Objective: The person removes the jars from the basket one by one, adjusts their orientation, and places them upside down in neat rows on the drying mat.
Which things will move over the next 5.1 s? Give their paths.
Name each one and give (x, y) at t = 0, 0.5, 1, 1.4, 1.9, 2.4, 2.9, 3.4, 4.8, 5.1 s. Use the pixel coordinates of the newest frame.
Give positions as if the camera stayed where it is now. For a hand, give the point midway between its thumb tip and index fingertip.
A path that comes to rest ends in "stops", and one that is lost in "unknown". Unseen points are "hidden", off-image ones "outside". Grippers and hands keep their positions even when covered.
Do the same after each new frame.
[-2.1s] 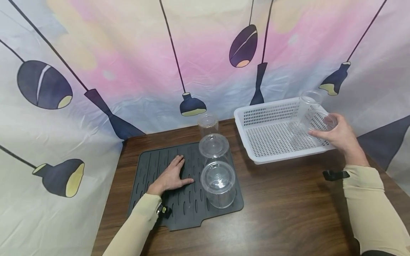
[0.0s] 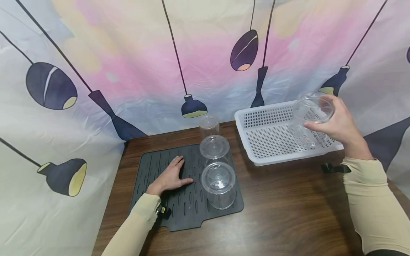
wide clear plastic jar: (309, 122) (306, 122) (302, 123) (296, 124) (286, 124) (275, 121) (260, 123) (250, 128) (238, 134) (237, 134)
left hand: (183, 169) (177, 159) (177, 149) (182, 142) (198, 132) (207, 127) (213, 126) (221, 129) (228, 136) (226, 136)
right hand: (310, 111) (303, 111) (297, 111) (289, 115) (278, 114) (266, 116) (252, 121) (242, 127) (232, 135) (231, 135)

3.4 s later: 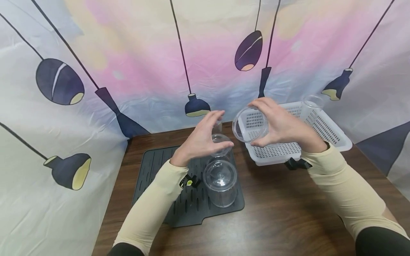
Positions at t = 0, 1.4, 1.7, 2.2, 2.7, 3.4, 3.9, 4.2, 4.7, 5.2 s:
wide clear plastic jar: (253, 127) (241, 133) (240, 133) (238, 131) (237, 129) (237, 127) (237, 125) stops
left hand: (225, 128) (231, 134) (229, 135) (224, 133) (218, 131) (214, 129) (212, 127) stops
right hand: (246, 126) (235, 134) (234, 134) (237, 129) (245, 119) (261, 110) (261, 112) (260, 114) (258, 114) (254, 113)

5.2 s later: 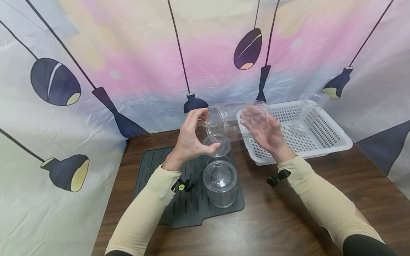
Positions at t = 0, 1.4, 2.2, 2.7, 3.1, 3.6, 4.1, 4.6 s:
wide clear plastic jar: (236, 122) (229, 115) (217, 116) (207, 121) (196, 124) (190, 127) (188, 131) (186, 137)
left hand: (209, 126) (185, 149) (177, 174) (176, 180) (177, 180) unknown
right hand: (253, 113) (247, 104) (235, 100) (218, 102) (204, 106) (194, 110) (187, 117) (181, 122)

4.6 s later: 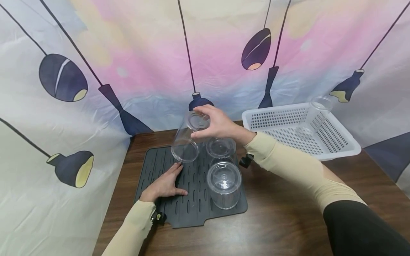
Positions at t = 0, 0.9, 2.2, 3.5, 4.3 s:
wide clear plastic jar: (192, 137) (190, 144) (191, 150) (195, 152) (195, 151)
right hand: (187, 122) (181, 131) (178, 141) stops

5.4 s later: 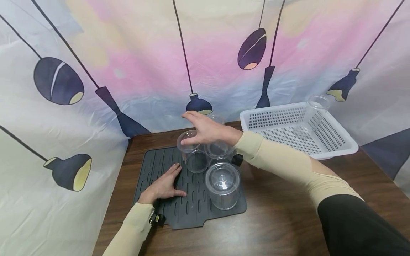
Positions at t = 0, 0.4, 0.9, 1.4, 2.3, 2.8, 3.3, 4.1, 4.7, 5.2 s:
right hand: (176, 128) (181, 118) (193, 109) (214, 101) (258, 90) (279, 89) (292, 89) (307, 89) (317, 90) (320, 97)

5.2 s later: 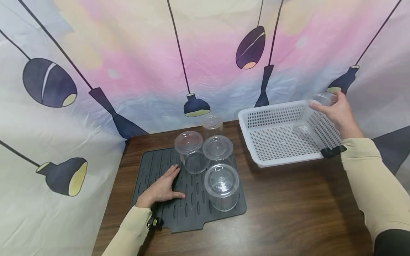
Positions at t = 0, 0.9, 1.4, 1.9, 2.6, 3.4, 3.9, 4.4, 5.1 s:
tall clear plastic jar: (309, 117) (310, 116) (310, 117) (310, 116) (310, 113) (309, 112) (305, 111) (297, 112) (295, 111)
right hand: (320, 96) (314, 105) (312, 106) (314, 105) (312, 102) (306, 101) (299, 101) (290, 101) (286, 101)

